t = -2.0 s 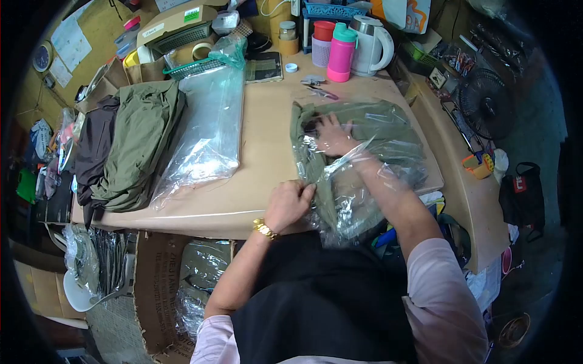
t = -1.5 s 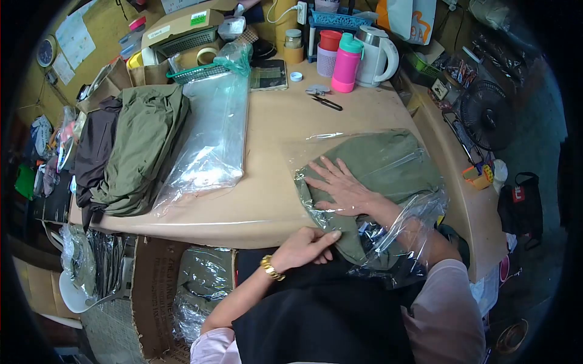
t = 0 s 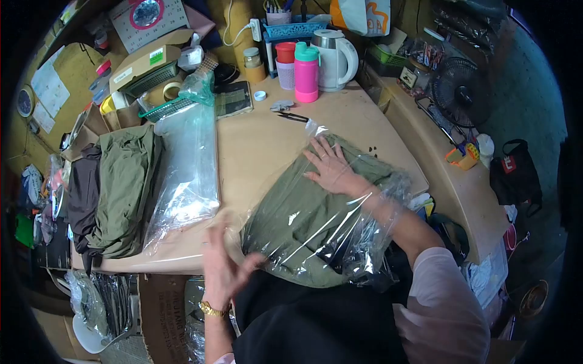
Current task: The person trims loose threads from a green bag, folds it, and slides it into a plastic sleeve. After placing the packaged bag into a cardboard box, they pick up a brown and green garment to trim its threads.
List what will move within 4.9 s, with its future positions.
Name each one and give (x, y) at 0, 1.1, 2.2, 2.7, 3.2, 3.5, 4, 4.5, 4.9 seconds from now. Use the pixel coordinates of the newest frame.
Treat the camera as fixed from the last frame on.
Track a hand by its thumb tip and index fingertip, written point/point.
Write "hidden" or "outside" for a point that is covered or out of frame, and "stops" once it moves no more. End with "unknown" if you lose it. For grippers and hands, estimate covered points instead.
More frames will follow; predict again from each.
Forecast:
olive green fabric bag: (314, 218) (315, 203) (212, 212) (244, 223) (236, 220) (256, 218) (239, 208) (234, 208) (232, 222)
clear plastic sleeve: (328, 217) (329, 205) (227, 207) (268, 212) (267, 208) (295, 208) (279, 205) (267, 198) (277, 203)
left hand: (267, 260)/(241, 223) (261, 202)/(243, 201) (188, 249)/(193, 253) (170, 263)/(160, 259) (176, 161)/(174, 165) (214, 147)/(201, 130) (365, 143)/(359, 142) (361, 136)/(358, 129) (399, 178)/(396, 175)
right hand: (305, 177)/(306, 150) (377, 251)/(369, 239) (299, 158)/(299, 136) (409, 151)/(408, 148) (340, 118)/(340, 116) (364, 116)/(365, 117) (311, 189)/(299, 175) (286, 203)/(279, 186) (228, 202)/(223, 183)

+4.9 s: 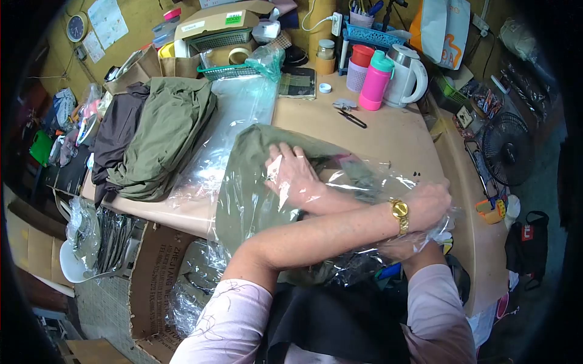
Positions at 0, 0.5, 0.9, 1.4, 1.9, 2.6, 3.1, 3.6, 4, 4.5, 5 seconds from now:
olive green fabric bag: (273, 200) (292, 204) (304, 202) (278, 191) (282, 192) (290, 193) (284, 191) (286, 193) (282, 190) (261, 184) (232, 175)
clear plastic sleeve: (323, 196) (324, 206) (330, 206) (307, 196) (305, 202) (310, 200) (330, 185) (331, 184) (316, 187) (301, 179) (281, 168)
left hand: (439, 210)/(437, 206) (284, 125)/(275, 120) (288, 127)/(272, 138) (271, 143)/(257, 127) (277, 167)/(266, 144) (277, 167)/(267, 145) (271, 163)/(257, 143) (277, 163)/(261, 143) (277, 163)/(261, 143) unknown
right hand: (272, 180)/(273, 160) (274, 168)/(279, 137) (283, 184)/(277, 148) (357, 165)/(363, 153) (363, 188)/(347, 185) (376, 192)/(369, 175) (421, 216)/(421, 212) (320, 173)/(326, 148) (381, 173)/(391, 164) unknown

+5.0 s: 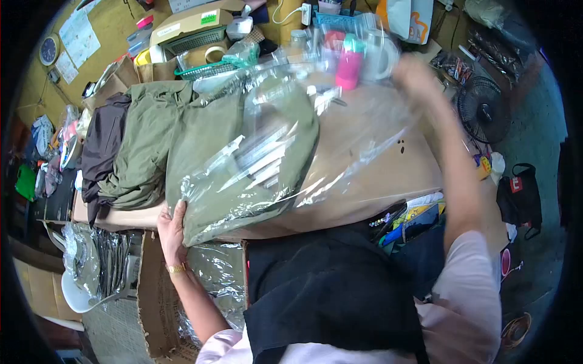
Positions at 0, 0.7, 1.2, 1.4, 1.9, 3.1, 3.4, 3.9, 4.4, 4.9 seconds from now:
olive green fabric bag: (232, 159) (257, 163) (261, 170) (265, 172) (265, 169) (280, 165) (286, 164) (291, 165) (298, 168) (308, 165)
clear plastic sleeve: (278, 146) (287, 164) (289, 162) (282, 163) (287, 152) (297, 149) (303, 149) (306, 153) (316, 157) (323, 155)
left hand: (183, 200)/(183, 192) (353, 152)/(346, 115) (213, 110)/(213, 109) (213, 120)/(211, 124) (189, 90)/(183, 96) (151, 81)/(162, 78) (188, 88)/(181, 98) (189, 101)/(174, 111) (187, 103)/(175, 103) (185, 65)/(198, 49)
right hand: (392, 67)/(397, 70) (355, 133)/(353, 142) (382, 143)/(383, 144) (401, 123)/(395, 124) (399, 120)/(401, 114) (394, 106)/(398, 114) (411, 101)/(404, 108) (401, 145)/(411, 135) (422, 171)/(431, 156) (424, 97)/(417, 101)

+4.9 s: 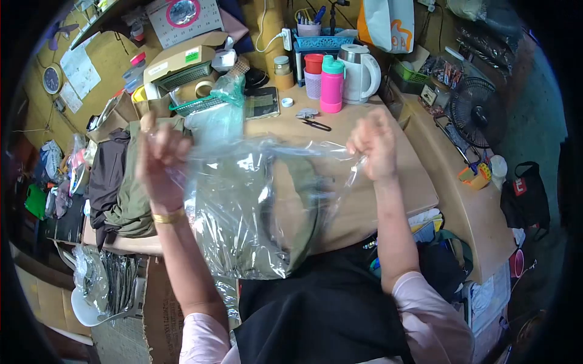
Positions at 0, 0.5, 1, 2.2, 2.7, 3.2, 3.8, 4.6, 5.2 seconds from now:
olive green fabric bag: (251, 211) (238, 204) stops
clear plastic sleeve: (264, 200) (252, 203) (249, 204) (256, 201) (250, 205) stops
left hand: (148, 131)/(158, 112) (295, 179)/(277, 125) (293, 190)/(292, 150) (298, 206)/(294, 204) (298, 192)/(283, 170) (295, 193)/(294, 188) (301, 201)/(300, 194) (304, 206)/(302, 185) (296, 190)/(294, 190)
right hand: (382, 121)/(374, 126) (288, 170)/(291, 165) (309, 161)/(302, 152) (324, 154)/(319, 148) (290, 188)/(286, 187) (308, 185)/(305, 181) (306, 185)/(311, 182) (311, 187)/(311, 195) (318, 179)/(319, 182)

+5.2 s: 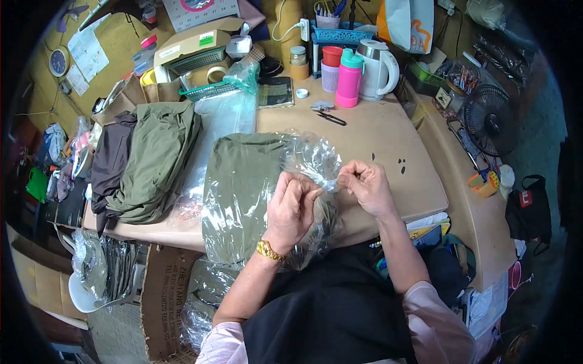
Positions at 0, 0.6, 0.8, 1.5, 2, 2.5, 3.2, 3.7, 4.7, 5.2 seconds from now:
olive green fabric bag: (251, 198) (268, 192) (269, 192) (273, 188) (272, 189) (270, 191) (271, 191) (271, 191) (331, 163) (311, 199)
clear plastic sleeve: (266, 198) (290, 192) (291, 192) (295, 189) (294, 187) (293, 188) (297, 188) (300, 188) (331, 134) (284, 196)
right hand: (337, 174)/(338, 177) (353, 181)/(364, 180) (355, 177)/(361, 171) (355, 142)/(356, 132) (375, 158)/(378, 163) (374, 153)/(359, 152) (440, 148)/(442, 147) (422, 155)/(426, 147) (425, 95)/(419, 66) (338, 163)/(339, 140)

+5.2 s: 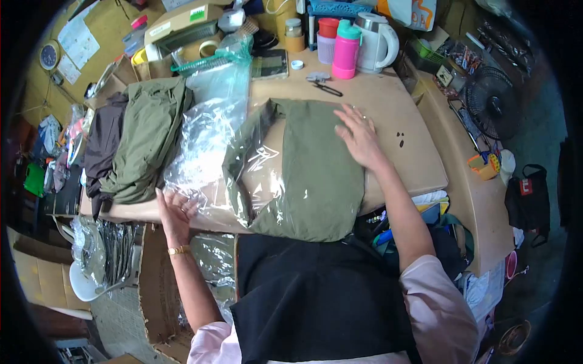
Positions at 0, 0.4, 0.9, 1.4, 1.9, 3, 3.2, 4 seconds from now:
olive green fabric bag: (305, 171) (304, 169) (226, 214) (190, 293) (204, 270) stops
clear plastic sleeve: (278, 168) (278, 170) (211, 231) (193, 305) (201, 287) stops
black thread snips: (328, 89) (328, 89) (328, 89) (328, 89) (328, 89) (340, 87) (345, 97) (313, 175)
brown and green garment: (137, 141) (137, 141) (137, 141) (137, 141) (137, 141) (247, 163) (268, 161) (287, 169)
left hand: (157, 187)/(177, 183) (174, 167)/(164, 165) (142, 272)/(151, 267) (184, 349)/(184, 350) (171, 276)/(164, 272) (307, 190)/(290, 156) (325, 183)/(310, 154) (207, 180)/(199, 182)
right hand: (333, 132)/(334, 109) (350, 163)/(357, 152) (227, 190)/(221, 149) (175, 274)/(162, 263) (208, 273)/(204, 268) (336, 78)/(335, 81) (329, 69)/(323, 69) (308, 176)/(304, 161)

